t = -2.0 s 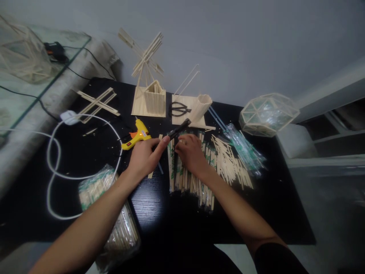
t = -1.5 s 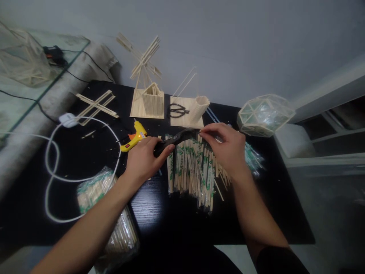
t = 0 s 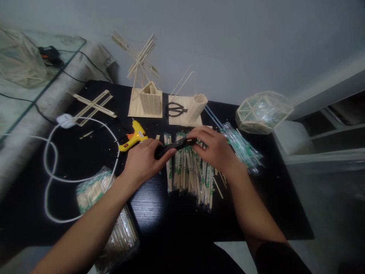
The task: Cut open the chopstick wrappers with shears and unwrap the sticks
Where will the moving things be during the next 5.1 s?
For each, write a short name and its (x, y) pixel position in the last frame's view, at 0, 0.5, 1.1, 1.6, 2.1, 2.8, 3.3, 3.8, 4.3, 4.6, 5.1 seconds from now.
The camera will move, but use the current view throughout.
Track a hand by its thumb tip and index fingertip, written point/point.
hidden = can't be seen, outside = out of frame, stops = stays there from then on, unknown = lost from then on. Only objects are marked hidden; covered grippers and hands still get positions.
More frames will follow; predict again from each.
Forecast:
black shears: (173, 145) (174, 147) (173, 147) (173, 148) (174, 147) (173, 143) (159, 122) (155, 122) (166, 123) (169, 125) (169, 126)
left hand: (174, 150)/(161, 151) (175, 151)/(158, 157) (174, 150)/(160, 155) (175, 151)/(158, 160) (175, 151)/(159, 155) (173, 148)/(159, 148) (151, 130)/(156, 146) (145, 128)/(159, 140) (153, 134)/(161, 144) (156, 135)/(163, 146) (157, 136)/(162, 149)
right hand: (195, 141)/(187, 142) (194, 142)/(188, 144) (194, 141)/(185, 144) (191, 141)/(186, 144) (193, 142)/(187, 145) (198, 139)/(195, 143) (191, 156)/(188, 160) (205, 150)/(200, 147) (203, 156)/(199, 150) (200, 160)/(198, 154) (200, 164)/(197, 155)

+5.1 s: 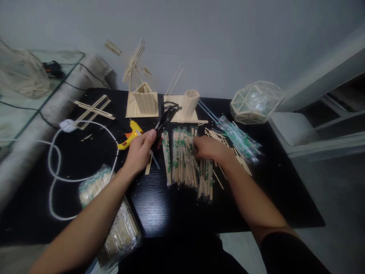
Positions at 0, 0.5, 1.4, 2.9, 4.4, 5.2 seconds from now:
black shears: (164, 121) (167, 123) (172, 135) (173, 140) stops
short wooden stick piece: hidden (189, 129) (181, 127) (182, 134) (184, 139) (193, 134)
left hand: (152, 130)/(159, 145) (157, 132)/(159, 146) (167, 139)/(162, 138) (170, 144)/(159, 149) (174, 149)/(154, 156) (172, 146)/(153, 155)
right hand: (199, 157)/(195, 149) (189, 140)/(190, 126) (178, 138)/(186, 132) (184, 142)/(179, 133) (182, 138)/(184, 140) (199, 141)/(192, 140)

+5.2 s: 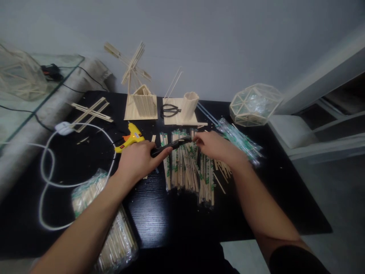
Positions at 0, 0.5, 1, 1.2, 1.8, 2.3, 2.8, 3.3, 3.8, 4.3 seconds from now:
left hand: (171, 149)/(151, 158) (171, 149)/(152, 159) (170, 149)/(155, 155) (170, 148)/(156, 151) (169, 148)/(158, 148) (171, 149)/(155, 157) (172, 149)/(154, 161) (168, 153)/(157, 148) (164, 153)/(155, 152) (162, 152)/(156, 149)
right hand: (199, 144)/(192, 143) (188, 143)/(179, 144) (189, 140)/(182, 144) (190, 140)/(182, 143) (190, 141)/(182, 144) (189, 140)/(182, 144) (189, 140)/(182, 145) (191, 138)/(184, 144) (191, 140)/(184, 145) (193, 141)/(184, 145)

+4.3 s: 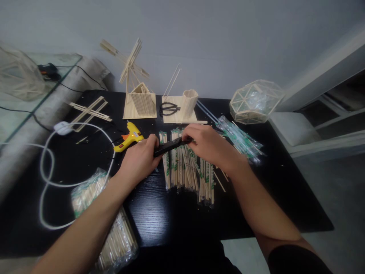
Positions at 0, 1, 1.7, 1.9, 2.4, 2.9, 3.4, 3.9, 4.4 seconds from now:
black shears: (172, 145) (163, 131) (160, 126) (161, 128) (162, 130) (162, 130) (159, 126) stops
short wooden stick piece: hidden (184, 133) (168, 146) (169, 146) (169, 146) (169, 146) (168, 144) (166, 142) (164, 141)
left hand: (161, 151)/(156, 148) (158, 143)/(154, 140) (169, 148)/(166, 146) (169, 149)/(166, 148) (169, 149)/(166, 147) (168, 147)/(165, 147) (164, 144)/(159, 150) stops
right hand: (192, 140)/(183, 144) (188, 133)/(186, 135) (171, 146)/(168, 147) (171, 146)/(169, 147) (172, 147)/(170, 148) (173, 144)/(172, 148) (172, 143)/(166, 148) (163, 144)/(169, 142) (162, 146)/(164, 141)

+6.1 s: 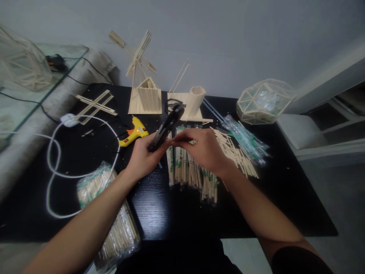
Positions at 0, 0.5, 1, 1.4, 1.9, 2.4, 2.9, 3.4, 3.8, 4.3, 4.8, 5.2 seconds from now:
black shears: (167, 126) (173, 131) (174, 136) (173, 137) (173, 139) stops
short wooden stick piece: (172, 140) (192, 122) (187, 129) hidden hidden hidden hidden hidden hidden hidden hidden hidden
left hand: (170, 141)/(164, 149) (166, 141)/(166, 134) (164, 145)/(166, 136) (165, 146)/(166, 137) (164, 146)/(165, 142) (165, 147)/(164, 142) (163, 148)/(165, 143) (164, 148)/(164, 146) (167, 149)/(161, 151) (171, 148)/(158, 151) (171, 147)/(158, 150) (172, 147)/(162, 149)
right hand: (173, 140)/(172, 144) (195, 123)/(194, 126) (195, 125)/(187, 132) (195, 127)/(186, 132) (193, 130)/(184, 132) (193, 131)/(185, 135) (195, 130)/(186, 135) (196, 130)/(186, 136) (193, 132)/(185, 138) stops

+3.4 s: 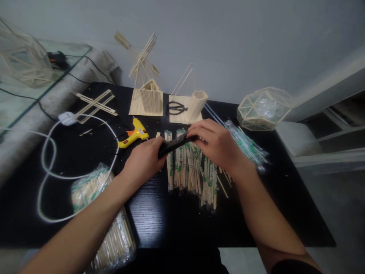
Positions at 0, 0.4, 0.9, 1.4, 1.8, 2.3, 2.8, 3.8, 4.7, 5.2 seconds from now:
black shears: (174, 144) (174, 145) (173, 146) (173, 145) (174, 144) (174, 144) (173, 145) (174, 143) (175, 137) (153, 120)
left hand: (164, 151)/(164, 149) (167, 152)/(161, 154) (172, 151)/(158, 154) (171, 150)/(158, 153) (172, 151)/(162, 152) (171, 151)/(161, 153) (169, 152)/(159, 153) (168, 150)/(165, 140) (172, 146)/(163, 150) (163, 131)/(168, 133)
right hand: (198, 134)/(187, 140) (195, 136)/(187, 142) (193, 138)/(187, 143) (194, 137)/(188, 141) (195, 137)/(188, 140) (195, 137)/(186, 141) (192, 137)/(185, 142) (199, 139)/(187, 143) (210, 144)/(204, 146) (209, 145)/(201, 147)

